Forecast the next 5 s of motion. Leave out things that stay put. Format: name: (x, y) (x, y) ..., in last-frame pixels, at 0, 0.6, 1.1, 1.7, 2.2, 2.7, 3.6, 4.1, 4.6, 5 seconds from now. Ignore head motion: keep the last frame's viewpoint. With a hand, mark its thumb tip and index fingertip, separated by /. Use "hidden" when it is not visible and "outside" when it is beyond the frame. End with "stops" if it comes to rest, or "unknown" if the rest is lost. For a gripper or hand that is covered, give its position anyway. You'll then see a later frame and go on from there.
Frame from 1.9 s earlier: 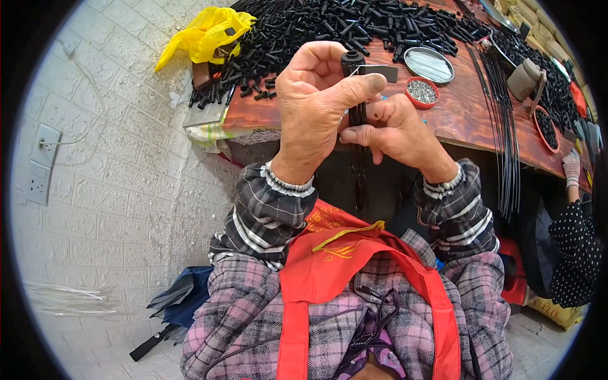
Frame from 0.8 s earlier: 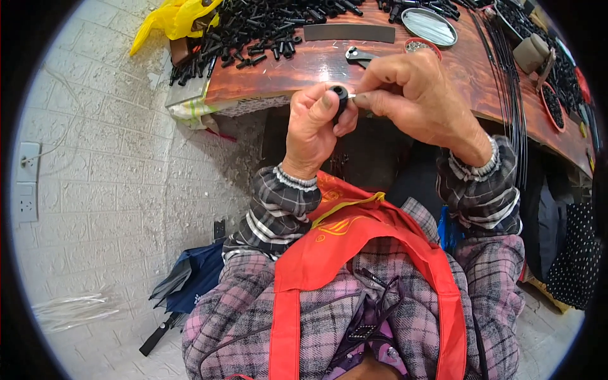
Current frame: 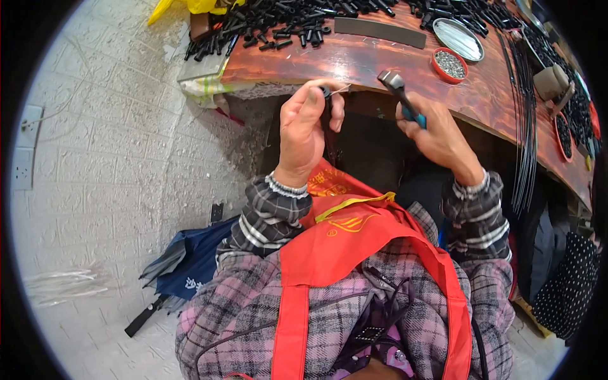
black umbrella rib assembly with plastic runner: (325, 101) (336, 112) (340, 123) (338, 118) (340, 119) (338, 113) (335, 103) (338, 105) (333, 105) (335, 113)
blue-handled pliers: (404, 98) (379, 106) (390, 137) (391, 127) (397, 128) (393, 127) (381, 106) (382, 107) (420, 70) (447, 39)
left hand: (318, 95)/(350, 95) (332, 97)/(363, 91) (375, 150)/(375, 118) (374, 142)/(375, 116) (379, 152)/(380, 118) (375, 138)/(381, 118) (310, 72)/(375, 93) (315, 74)/(375, 95) (309, 79)/(367, 93) (327, 108)/(359, 120)
right hand: (413, 128)/(411, 115) (407, 121)/(399, 92) (422, 183)/(407, 158) (427, 165)/(414, 129) (434, 167)/(425, 133) (433, 161)/(428, 138) (418, 126)/(403, 82) (412, 126)/(413, 102) (414, 103)/(427, 102) (463, 77)/(467, 68)

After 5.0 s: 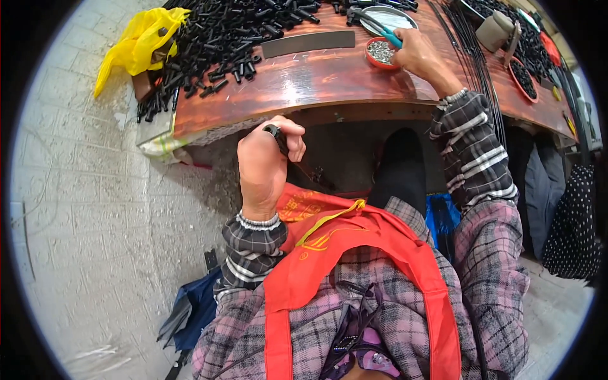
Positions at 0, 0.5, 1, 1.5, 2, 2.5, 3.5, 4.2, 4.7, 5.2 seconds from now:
black umbrella rib assembly with plastic runner: (280, 142) (298, 138) (301, 138) (304, 136) (309, 115) (301, 115) (322, 117) (324, 124) (298, 126) (297, 128)
blue-handled pliers: (377, 28) (367, 36) (362, 36) (393, 26) (388, 55) (370, 64) (367, 63) (365, 76) (355, 91) (338, 113)
tiny metal crimp sleeve: hidden hidden hidden hidden (354, 83) (332, 104) (323, 100) (325, 104) hidden hidden
left hand: (270, 141)/(307, 141) (293, 145)/(322, 139) (299, 142)/(326, 140) (303, 138)/(330, 138) (334, 117)/(341, 115) (334, 117)/(333, 111) (291, 106)/(344, 106) (307, 106)/(341, 88) (264, 108)/(332, 96) (276, 102)/(331, 104)
right hand: (403, 59)/(404, 50) (395, 54)/(392, 50) (392, 57)/(390, 51) (393, 57)/(391, 48) (373, 91)/(365, 74) (347, 112)/(347, 94) (340, 102)/(342, 91) (343, 110)/(343, 104) (360, 118)/(367, 115) (375, 126)/(363, 104)

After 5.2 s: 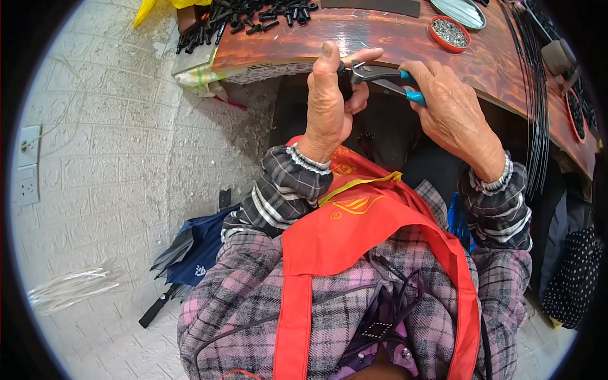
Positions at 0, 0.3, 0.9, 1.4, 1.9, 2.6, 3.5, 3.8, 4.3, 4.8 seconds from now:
black umbrella rib assembly with plastic runner: (345, 83) (344, 83) (334, 89) (334, 91) (324, 76) (325, 73) (248, 152) hidden hidden hidden
blue-handled pliers: (389, 80) (389, 77) (386, 86) (390, 88) (375, 80) (371, 75) (387, 45) stops
bundle of thin black umbrella ribs: (534, 90) (534, 90) (534, 90) (534, 90) (534, 90) (534, 90) (534, 90) (534, 90) (496, 31) (528, 56)
left hand: (327, 51)/(385, 67) (331, 52)/(383, 70) (309, 60)/(377, 79) (308, 55)/(380, 91) (292, 50)/(363, 78) (296, 50)/(359, 69) (208, 106)/(218, 104) (290, 158)/(292, 169) (292, 166)/(293, 168) (277, 131)/(276, 129)
right hand: (425, 102)/(418, 76) (430, 91)/(423, 65) (412, 96)/(424, 90) (428, 98)/(443, 91) (410, 96)/(424, 88) (403, 95)/(416, 89) (526, 79)/(540, 86) (489, 59)/(504, 62) (484, 47)/(498, 55) (532, 59)/(538, 76)

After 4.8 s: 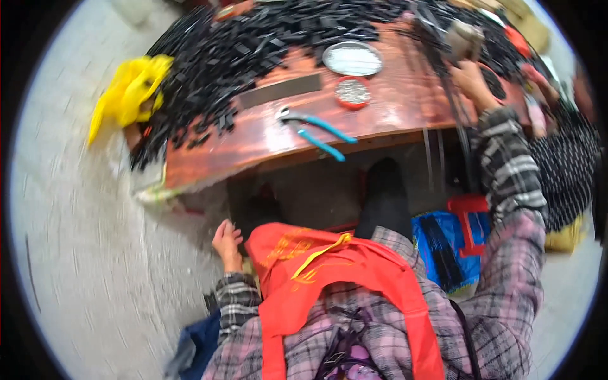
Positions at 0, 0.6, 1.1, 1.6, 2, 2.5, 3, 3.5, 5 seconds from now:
bundle of thin black umbrella ribs: (447, 76) (453, 74) (483, 53) (512, 68) (475, 44) outside (205, 259) (234, 209) (294, 135)
left hand: (238, 230)/(237, 227) (248, 222)/(247, 217) (243, 217)/(242, 212) (250, 206)/(249, 200) (263, 199)/(264, 192) (345, 207)/(355, 198) (234, 124)/(246, 95) (234, 119)/(249, 90) (313, 159)/(324, 143)
right hand: (449, 69)/(458, 81) (440, 100)/(448, 106) (477, 67)/(476, 74) unknown

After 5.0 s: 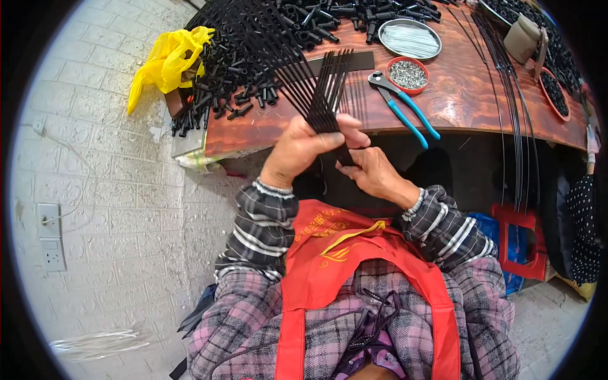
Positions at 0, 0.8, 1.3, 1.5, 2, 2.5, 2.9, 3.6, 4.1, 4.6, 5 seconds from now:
bundle of thin black umbrella ribs: (325, 119) (344, 122) (343, 121) (341, 119) (343, 119) (336, 116) stops
thin silver wire: hidden hidden hidden hidden hidden hidden hidden (340, 32) (330, 27) (324, 27) (332, 23)
left hand: (349, 143)/(363, 126) (315, 70)/(324, 43) (329, 57)/(332, 27) (325, 51)/(332, 26) (324, 40)/(339, 35) (334, 42)/(351, 35) unknown
right hand: (351, 177)/(349, 171) (366, 176)/(364, 171) (365, 179)/(364, 175) (365, 180)/(364, 175) (374, 183)/(378, 173) (413, 45)/(419, 46) (424, 49)/(420, 47) (391, 39)/(370, 28) (369, 43)/(346, 30) (375, 31)/(350, 25) (383, 24)/(361, 18)

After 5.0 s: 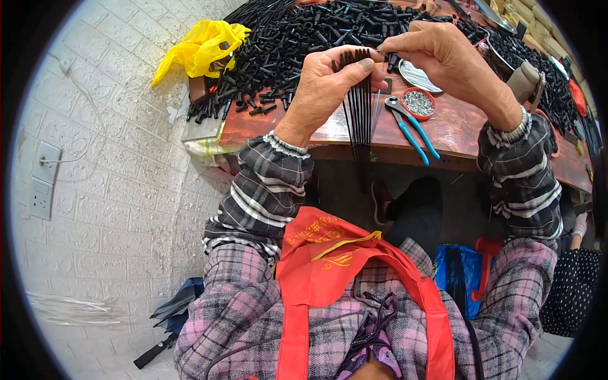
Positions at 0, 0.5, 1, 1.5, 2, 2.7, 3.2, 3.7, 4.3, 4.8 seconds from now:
bundle of thin black umbrella ribs: (361, 123) (360, 124) (358, 124) (359, 123) (362, 124) (365, 123) (363, 122) (354, 120) (357, 107) (351, 119)
thin silver wire: (374, 50) (374, 48) (373, 50) (371, 52) (371, 52) (374, 52) (366, 56) (337, 56) (352, 57) (345, 87)
left hand: (375, 68)/(386, 67) (379, 70)/(389, 67) (377, 70)/(389, 67) (378, 72)/(389, 69) (384, 78)/(389, 76) (388, 77)/(391, 74) (394, 80)/(399, 78) (374, 65)/(385, 72) (369, 50)/(388, 80) (368, 104)/(367, 81)
right hand: (412, 60)/(397, 51) (410, 57)/(393, 51) (406, 58)/(388, 52) (407, 60)/(388, 54) (412, 63)/(394, 56) (405, 68)/(391, 62) (388, 38)/(379, 27) (402, 108)/(406, 97) (344, 135)/(347, 123) (349, 152)/(351, 144)

